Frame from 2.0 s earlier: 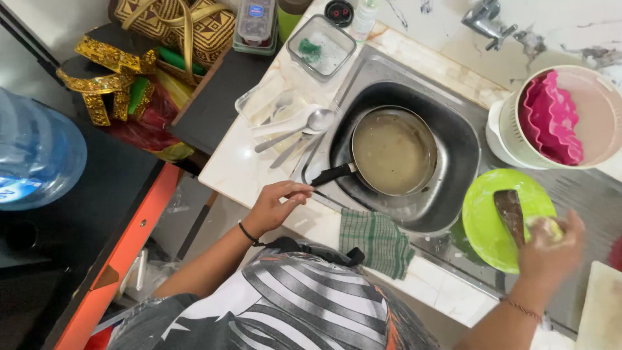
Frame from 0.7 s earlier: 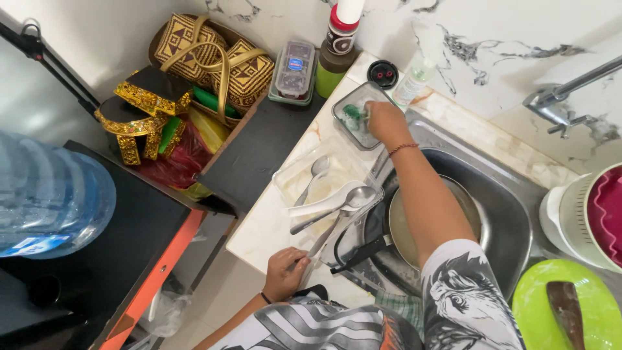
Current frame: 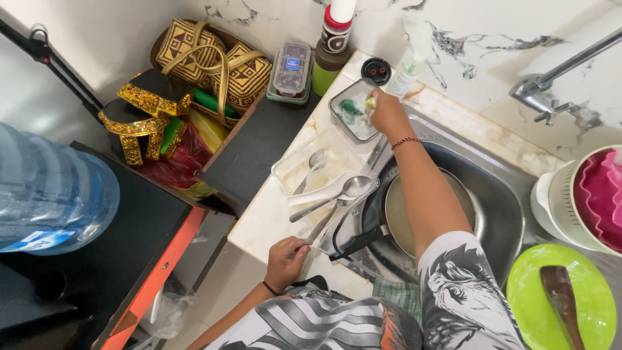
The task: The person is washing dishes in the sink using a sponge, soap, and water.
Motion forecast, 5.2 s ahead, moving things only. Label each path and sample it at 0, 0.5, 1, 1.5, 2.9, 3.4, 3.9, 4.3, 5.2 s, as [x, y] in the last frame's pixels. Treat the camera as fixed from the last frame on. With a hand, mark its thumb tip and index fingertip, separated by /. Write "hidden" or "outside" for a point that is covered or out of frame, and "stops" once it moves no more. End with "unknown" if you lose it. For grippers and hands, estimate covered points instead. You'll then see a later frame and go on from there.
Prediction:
yellow and green sponge: [370, 103] [434, 146] [498, 280] [512, 327] [508, 332] [516, 331] [514, 331] [512, 329] [506, 324]
frying pan with black handle: [428, 214] [428, 214] [444, 221] [448, 221] [470, 237] [464, 228] [482, 225] [476, 236] [505, 252]
left hand: [308, 247]/[306, 245] [325, 247]/[326, 246] [381, 238]/[376, 232] [384, 242]/[376, 231] [422, 223]/[417, 222] [406, 219]/[403, 219] [420, 206]/[414, 207] [418, 204]/[413, 207] [425, 216]/[422, 223]
right hand: [369, 110]/[371, 100] [438, 134]/[431, 128] [506, 271]/[499, 260] [518, 318]/[514, 305] [510, 323]/[504, 310] [520, 320]/[515, 308] [518, 321]/[513, 308] [516, 320]/[510, 307] [509, 315]/[503, 304]

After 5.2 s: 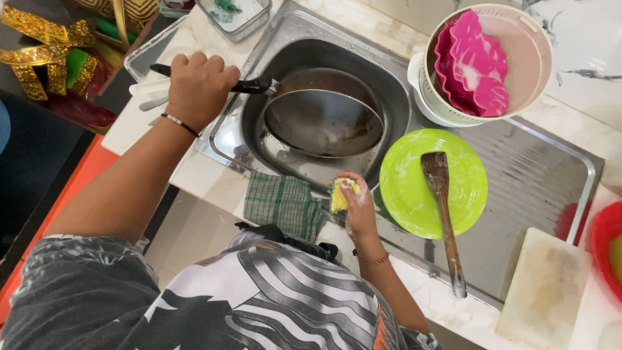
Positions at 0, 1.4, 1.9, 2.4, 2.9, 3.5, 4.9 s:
yellow and green sponge: [341, 194] [315, 102] [323, 112] [292, 121] [297, 124] [333, 124] [276, 117]
frying pan with black handle: [323, 115] [307, 112] [307, 112] [307, 108] [306, 111] stops
left hand: [224, 75]/[223, 85] [245, 146]/[234, 133] [243, 145]/[240, 132] [243, 144]/[239, 130] [243, 145]/[238, 134] [241, 145]/[237, 136] [244, 148]/[243, 136]
right hand: [342, 185]/[340, 176] [322, 99]/[324, 88] [309, 126]/[309, 105] [296, 121]/[293, 119] [297, 136]/[294, 129] [340, 115]/[334, 114] [270, 127]/[273, 104]

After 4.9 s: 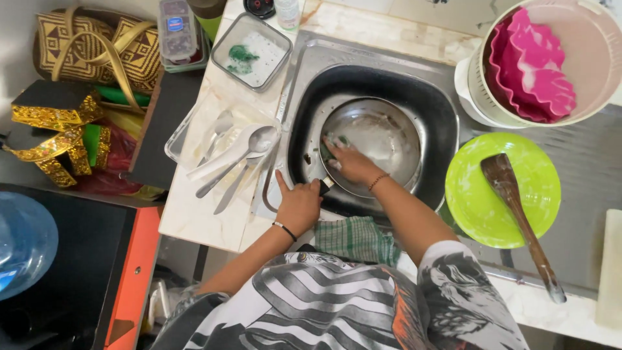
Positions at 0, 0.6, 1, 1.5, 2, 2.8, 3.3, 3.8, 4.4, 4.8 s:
yellow and green sponge: [332, 150] [358, 150] [348, 142] [350, 132] [361, 184] [328, 185] [337, 179] [320, 175] [322, 119] [318, 119]
frying pan with black handle: [370, 147] [371, 147] [374, 151] [376, 154] [380, 157] [360, 142] [356, 142] stops
left hand: [320, 199]/[314, 186] [320, 197]/[314, 181] [320, 199]/[316, 181] [317, 197]/[318, 183] [309, 191]/[319, 174] [292, 187]/[302, 165] [295, 190]/[301, 169] [294, 194]/[297, 170] [299, 198]/[304, 169] [298, 196]/[303, 167]
right hand: [330, 163]/[326, 137] [355, 156]/[355, 145] [349, 147]/[354, 135] [356, 139]/[358, 126] [355, 180]/[362, 174] [330, 177]/[322, 168] [336, 185]/[333, 168] [321, 182]/[314, 171] [316, 120]/[321, 117] [321, 112]/[326, 112]

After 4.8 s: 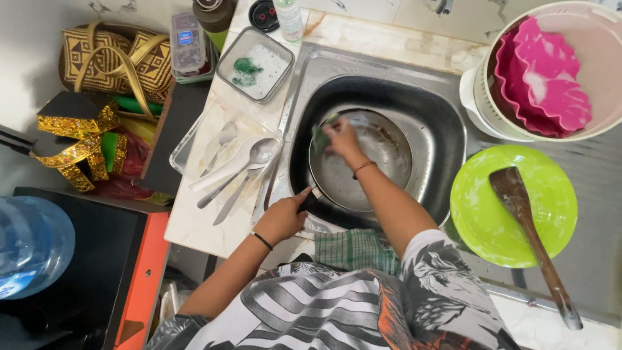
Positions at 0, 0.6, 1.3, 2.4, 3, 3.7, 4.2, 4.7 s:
yellow and green sponge: [324, 134] [332, 125] hidden [361, 141] [365, 156] [358, 167] [382, 164] [377, 194]
right hand: [326, 127]/[331, 126] [334, 124]/[340, 124] [392, 156]/[390, 143] [367, 144]/[366, 133] [364, 144]/[356, 145] [350, 188]/[347, 163] [387, 172]/[386, 162] [374, 193]/[381, 181]

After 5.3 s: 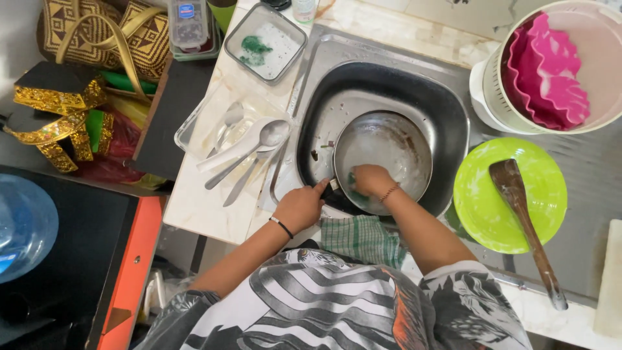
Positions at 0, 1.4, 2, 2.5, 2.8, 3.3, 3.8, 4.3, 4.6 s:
yellow and green sponge: [356, 185] [362, 139] [364, 135] [385, 178] [356, 150] [364, 199] [375, 143] [370, 106] [345, 150]
frying pan with black handle: [383, 162] [382, 164] [382, 160] [382, 160] [380, 160] [387, 166] [378, 154] [387, 156] [384, 150]
left hand: [322, 202]/[326, 180] [322, 204]/[326, 181] [323, 204]/[327, 180] [323, 202]/[327, 178] [321, 202]/[325, 178] [323, 205]/[319, 194] [328, 210]/[320, 193] [345, 222]/[334, 203] [346, 221]/[334, 201]
right hand: [353, 188]/[356, 175] [366, 146]/[365, 135] [370, 128]/[376, 120] [387, 182]/[387, 179] [359, 152]/[361, 143] [363, 195]/[360, 187] [376, 129]/[365, 137] [401, 76]/[367, 81] [341, 141]/[336, 140]

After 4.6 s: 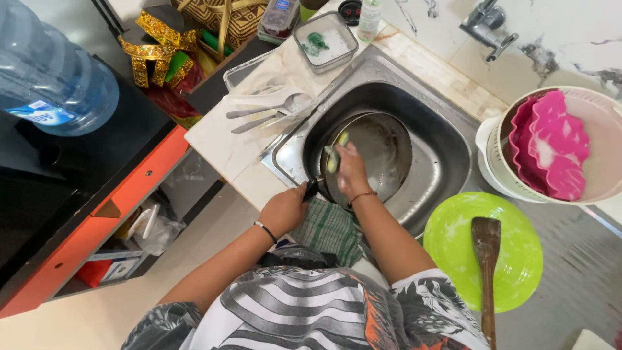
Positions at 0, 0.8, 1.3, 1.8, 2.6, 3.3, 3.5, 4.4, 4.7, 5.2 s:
yellow and green sponge: [336, 153] [346, 141] [354, 145] [348, 153] [340, 167] [375, 145] [356, 174] [378, 162] [352, 148] [351, 149]
right hand: [336, 143]/[333, 140] [356, 124]/[353, 128] [351, 149]/[358, 134] [380, 171]/[384, 168] [337, 170]/[339, 163] [373, 154]/[371, 147] [364, 172]/[365, 164] [375, 167]/[380, 159] [352, 152]/[353, 142] [353, 155]/[353, 144]

